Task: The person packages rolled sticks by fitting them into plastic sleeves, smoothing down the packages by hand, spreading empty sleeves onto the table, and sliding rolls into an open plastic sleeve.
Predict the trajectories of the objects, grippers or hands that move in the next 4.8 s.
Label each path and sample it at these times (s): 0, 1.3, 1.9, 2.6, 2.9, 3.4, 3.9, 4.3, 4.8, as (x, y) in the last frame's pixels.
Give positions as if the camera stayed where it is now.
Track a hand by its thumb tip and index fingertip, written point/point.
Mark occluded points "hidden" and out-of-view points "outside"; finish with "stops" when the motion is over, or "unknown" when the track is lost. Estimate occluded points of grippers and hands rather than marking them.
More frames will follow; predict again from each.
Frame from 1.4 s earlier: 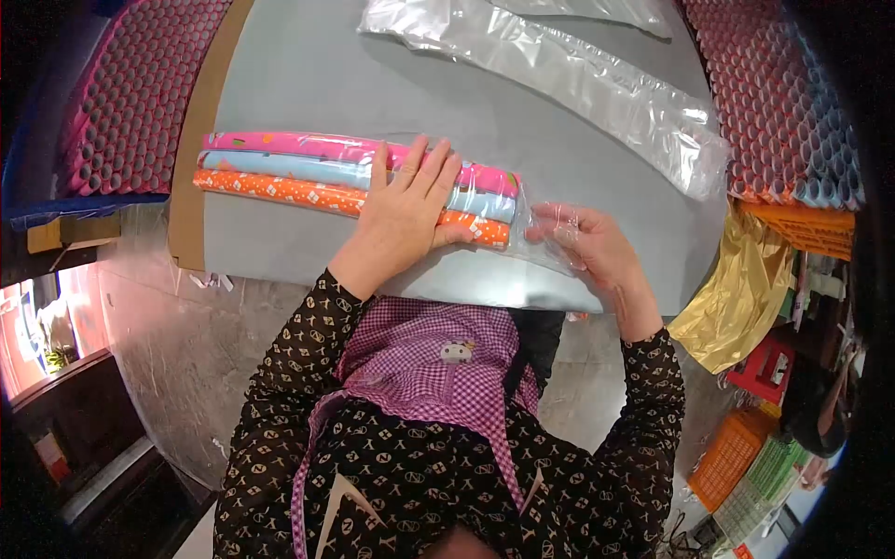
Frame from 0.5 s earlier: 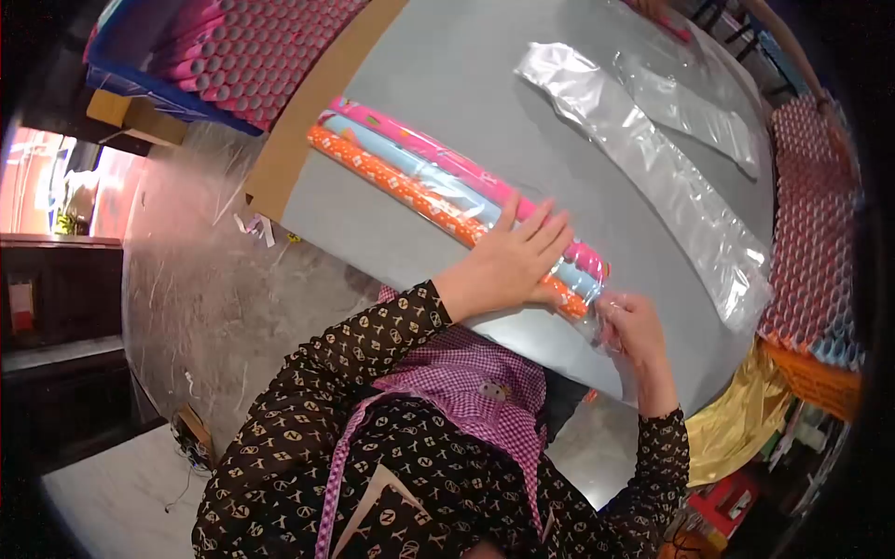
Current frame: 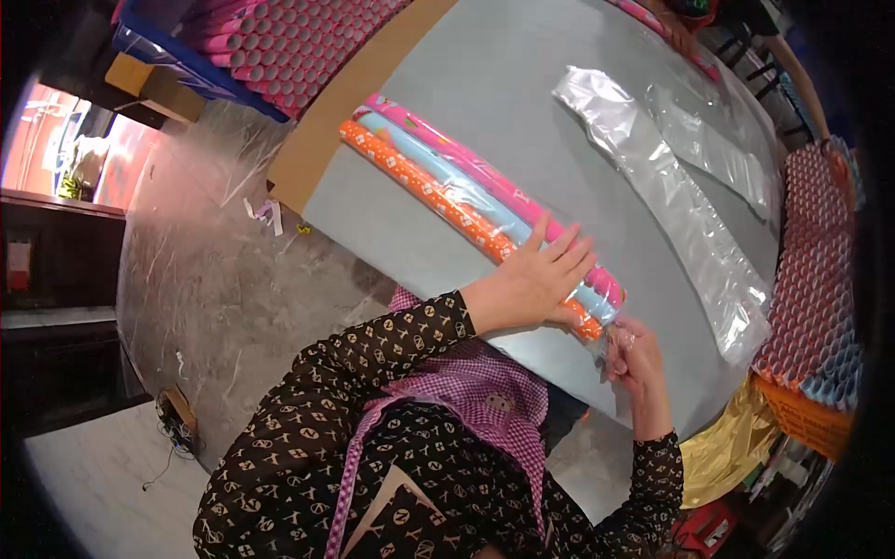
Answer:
three patterned rolls in a clear plastic sleeve: (485, 207) (483, 199) (485, 208) (501, 217) (503, 218) (486, 206) (484, 203) (481, 201) (503, 215)
right hand: (611, 324)/(605, 328) (609, 318)/(608, 329) (609, 318)/(608, 332) (619, 318)/(610, 320) (623, 308)/(614, 307) (619, 307)/(619, 314) (624, 300)/(626, 311) (625, 297)/(626, 310) (619, 322)/(612, 330)

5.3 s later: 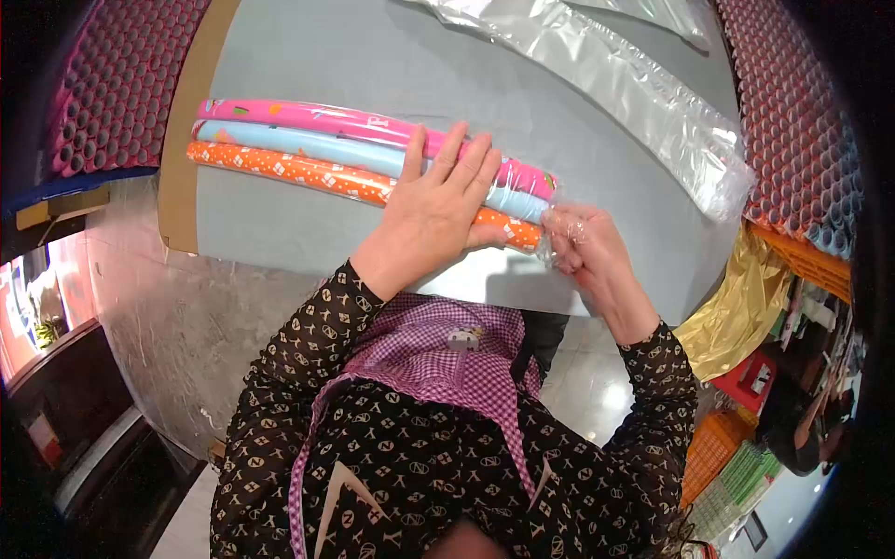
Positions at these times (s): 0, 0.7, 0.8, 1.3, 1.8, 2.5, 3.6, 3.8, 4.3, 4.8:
three patterned rolls in a clear plastic sleeve: (366, 157) (368, 158) (364, 156) (345, 149) (343, 151) (373, 161) (343, 158) (331, 150) (342, 152) (347, 152)
left hand: (499, 237)/(491, 154) (500, 233)/(491, 155) (498, 230)/(487, 153) (500, 238)/(487, 156) (498, 241)/(490, 159) (498, 238)/(493, 156) (498, 238)/(490, 159) (436, 203)/(418, 116) (255, 135)/(226, 98) (262, 135)/(247, 98)
right hand: (548, 213)/(552, 228) (552, 243)/(545, 249) (543, 247)/(539, 252) (538, 241)/(541, 249) (535, 232)/(544, 250) (656, 252)/(656, 233) (494, 264)/(526, 177) (493, 260)/(524, 175) (510, 260)/(524, 169) (508, 252)/(527, 163)

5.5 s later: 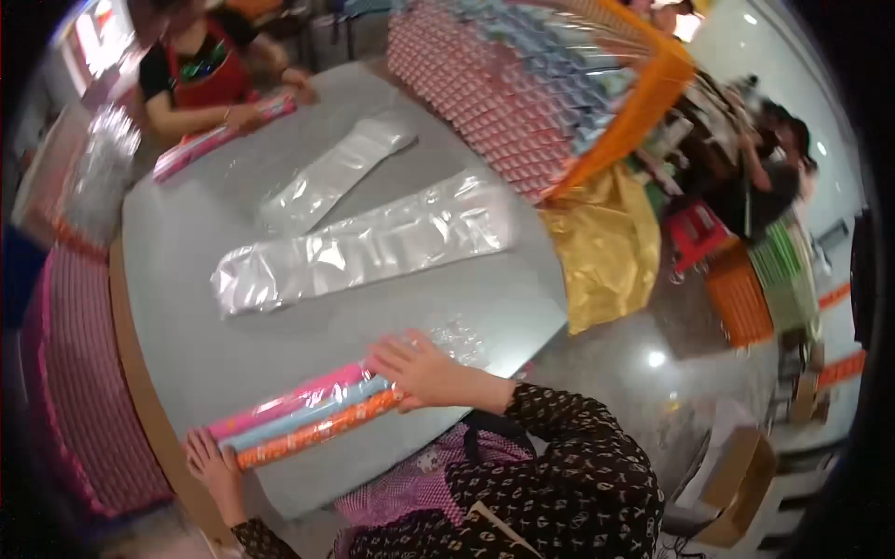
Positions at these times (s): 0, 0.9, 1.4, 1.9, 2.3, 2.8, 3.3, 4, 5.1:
three patterned rolls in a clear plastic sleeve: (305, 416) (309, 409) (312, 408) (319, 405) (315, 406) (318, 405) (303, 412) (287, 421) (287, 422)
left hand: (223, 448)/(201, 430) (223, 445)/(199, 427) (221, 442)/(198, 426) (222, 444)/(200, 424) (224, 442)/(199, 423) (227, 442)/(198, 422) (371, 408)/(325, 372) (361, 412)/(316, 380) (198, 471)/(197, 471)
right hand: (403, 411)/(372, 361) (327, 438)/(303, 389) (390, 390)/(382, 343) (424, 391)/(407, 334) (425, 384)/(407, 336) (437, 373)/(422, 336) (405, 388)/(386, 342) (405, 400)/(394, 336) (410, 393)/(400, 331)

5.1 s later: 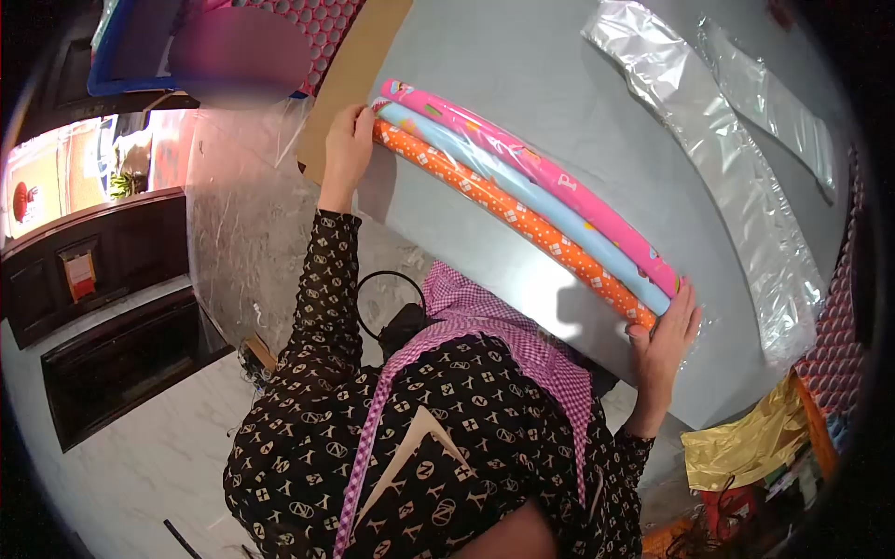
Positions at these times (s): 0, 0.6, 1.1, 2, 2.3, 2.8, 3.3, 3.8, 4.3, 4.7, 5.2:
three patterned rolls in a clear plastic sleeve: (526, 189) (539, 202) (566, 220) (567, 217) (560, 214) (538, 199) (542, 201) (528, 189) stops
left hand: (366, 111)/(365, 107) (392, 103)/(390, 83) (433, 122)/(427, 85) (537, 205)/(548, 152) (538, 205)/(547, 151) unknown
right hand: (628, 329)/(686, 284) (629, 325)/(685, 279) (628, 324)/(688, 284) (672, 327)/(686, 312) (668, 311)/(685, 297) (667, 302)/(677, 291) (668, 296)/(678, 291) (667, 295)/(677, 292) (661, 308)/(675, 299) (665, 302)/(678, 296) (667, 306)/(680, 304)

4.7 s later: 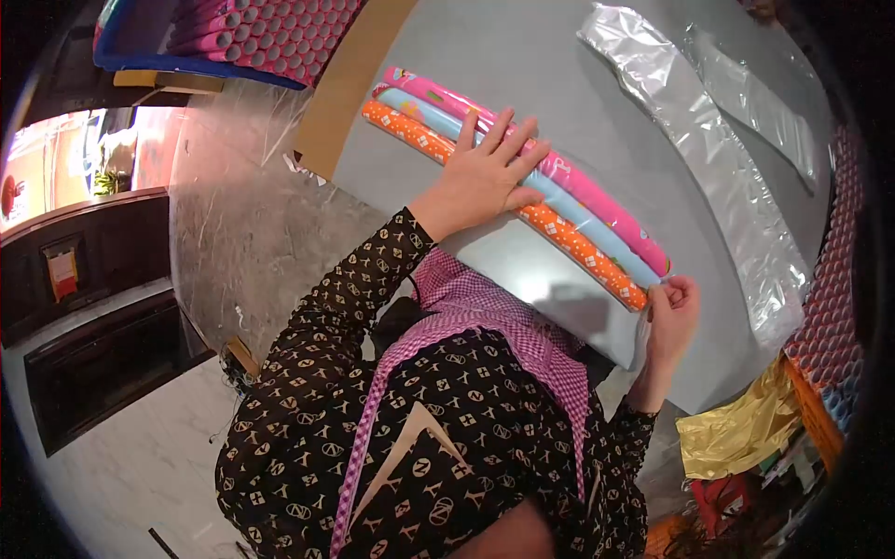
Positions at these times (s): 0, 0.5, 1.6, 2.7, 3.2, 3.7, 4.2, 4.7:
three patterned rolls in a clear plastic sleeve: (524, 176) (528, 179) (541, 189) (554, 197) (543, 185) (539, 189) (537, 205) (541, 199)
left hand: (539, 200)/(542, 144) (537, 194)/(541, 143) (538, 199)/(548, 147) (538, 197)/(548, 143) (423, 84)/(411, 69) (368, 81)/(387, 76) (369, 82)/(372, 65) (381, 63)/(387, 55)
right hand: (657, 284)/(669, 278) (660, 287)/(673, 284) (640, 303)/(651, 303) (650, 311)/(679, 270) (658, 304)/(661, 291) (659, 328)/(665, 310) (647, 324)/(645, 320) (628, 319)/(636, 310)

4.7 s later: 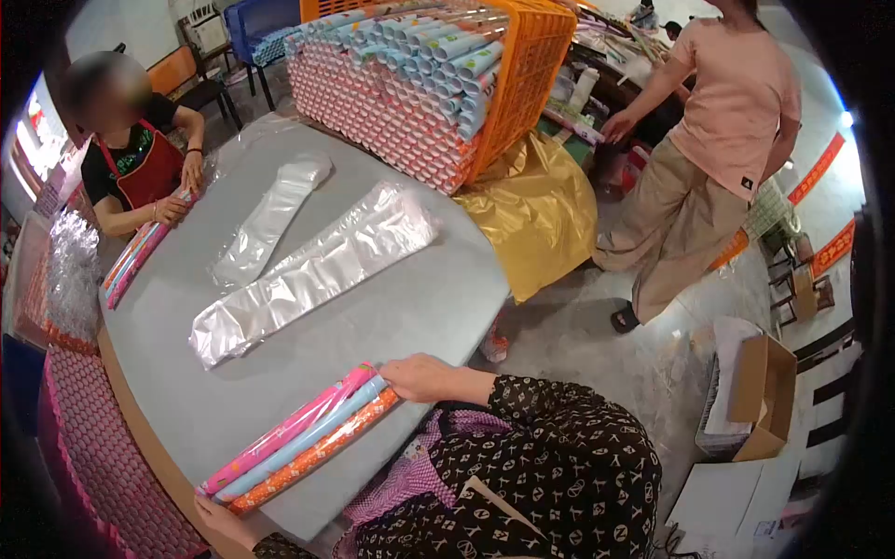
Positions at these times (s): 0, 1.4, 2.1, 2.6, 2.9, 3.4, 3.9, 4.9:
three patterned rolls in a clear plastic sleeve: (306, 439) (301, 443) (300, 442) (299, 442) (301, 441) (294, 445) (289, 454) (278, 461)
left hand: (202, 497)/(198, 491) (195, 490)/(189, 438) outside outside outside outside (358, 419)/(313, 396) (356, 418)/(309, 400)
right hand: (392, 386)/(387, 378) (375, 395)/(374, 389) (376, 392)/(373, 387) (375, 393)/(374, 386) (375, 393)/(374, 386) (374, 386)/(373, 381) (373, 390)/(371, 383) (376, 392)/(341, 372)

